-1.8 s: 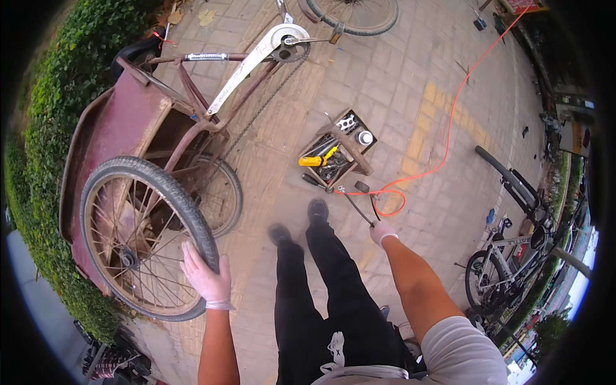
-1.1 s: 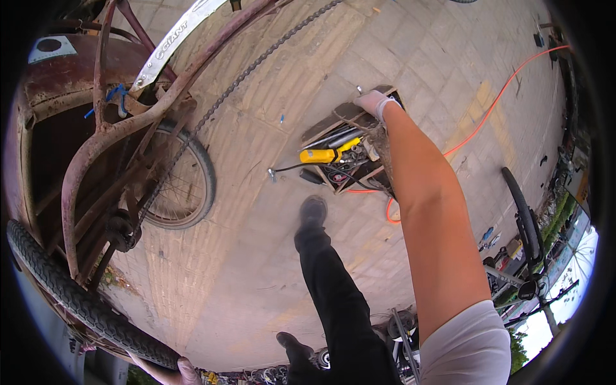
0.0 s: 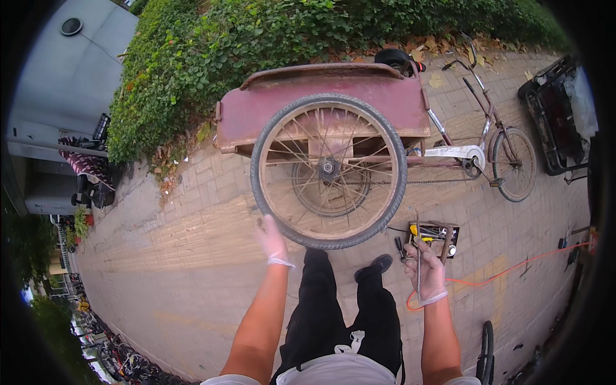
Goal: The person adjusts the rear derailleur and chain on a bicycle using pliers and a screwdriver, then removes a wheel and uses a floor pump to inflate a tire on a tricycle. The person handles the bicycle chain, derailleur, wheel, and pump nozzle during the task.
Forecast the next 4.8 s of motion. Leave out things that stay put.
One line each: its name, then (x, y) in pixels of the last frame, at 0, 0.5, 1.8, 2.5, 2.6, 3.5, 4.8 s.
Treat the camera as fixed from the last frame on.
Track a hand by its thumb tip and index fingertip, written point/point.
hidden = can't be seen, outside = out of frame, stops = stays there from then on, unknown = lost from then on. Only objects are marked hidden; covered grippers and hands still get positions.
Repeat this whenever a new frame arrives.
long metal tire lever: (419, 258) (340, 293) (363, 268) (375, 228) (374, 226) (365, 227) (359, 230)
left hand: (272, 214)/(266, 213) (263, 212)/(288, 224) (260, 209)/(282, 219) (267, 226)/(293, 233) (267, 225)/(293, 233) (257, 207)/(278, 219) (254, 199)/(274, 209)
right hand: (424, 255)/(417, 241) (331, 290)/(332, 277) (331, 250)/(331, 243) (337, 225)/(337, 225) (334, 226)/(335, 225) (324, 226)/(325, 223) (316, 225)/(317, 223)

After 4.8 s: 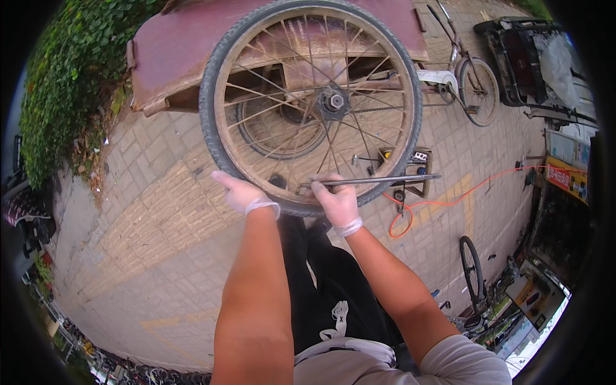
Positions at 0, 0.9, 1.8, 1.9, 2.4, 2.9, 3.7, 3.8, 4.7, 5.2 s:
long metal tire lever: (373, 180) (374, 181) (367, 184) (367, 185) (357, 182) (351, 179) (356, 175) (356, 174) (367, 180) (370, 178)
left hand: (213, 171)/(240, 174) (211, 171)/(240, 176) (212, 174)/(241, 180) (211, 174)/(239, 182) (210, 177)/(230, 191) (212, 175)/(231, 189) (213, 176)/(232, 192) (213, 176)/(233, 190) (213, 178)/(238, 181) (216, 177)/(239, 175)
right hand: (313, 184)/(312, 180) (312, 185)/(309, 182) (308, 188)/(305, 184) (306, 188)/(304, 184) (302, 188)/(298, 185) (302, 187)/(298, 183) (305, 185)/(300, 181) (305, 185)/(301, 181) (307, 187)/(304, 184) (311, 186)/(309, 182)

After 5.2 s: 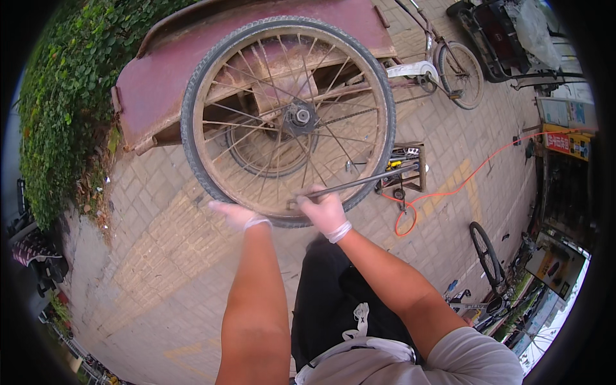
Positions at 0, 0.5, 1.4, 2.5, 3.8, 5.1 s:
long metal tire lever: (354, 183) (359, 183) (359, 187) (363, 184) (364, 183) (335, 185)
left hand: (208, 203)/(231, 198) (209, 203)/(234, 190) (212, 201)/(231, 186) (216, 199)/(234, 183) (219, 201)/(235, 185) (205, 195)/(224, 181)

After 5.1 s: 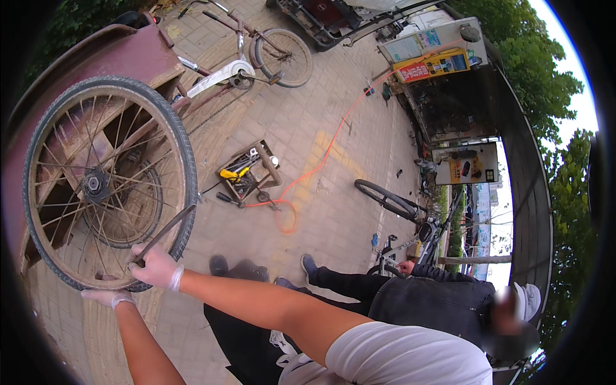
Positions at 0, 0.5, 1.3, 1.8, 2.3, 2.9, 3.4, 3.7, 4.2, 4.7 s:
long metal tire lever: (166, 230) (167, 231) (185, 225) (170, 226) (171, 224) (174, 217) (175, 205) (180, 213) (203, 171) (234, 258)
spoked tricycle wheel with gray tire: (106, 183) (106, 184) (105, 186) (95, 197) (98, 196) (103, 189) (105, 188) (107, 189) (107, 189) (113, 191)
left hand: (81, 293)/(91, 271) (81, 293)/(91, 274) (85, 294)/(94, 268) (74, 282)/(91, 264) (87, 273)/(101, 267) (40, 248)/(59, 246) (49, 262)/(69, 266) (56, 266)/(72, 262) (88, 297)/(107, 292) (49, 258)/(71, 269)
right hand: (132, 267)/(135, 261) (132, 267)/(132, 262) (142, 262)/(143, 260) (137, 253)/(137, 250) (130, 245)/(128, 241) (127, 252)/(127, 251) (145, 247)/(144, 243) (149, 248)/(149, 246) (176, 204)/(173, 205) (188, 273)/(185, 267)

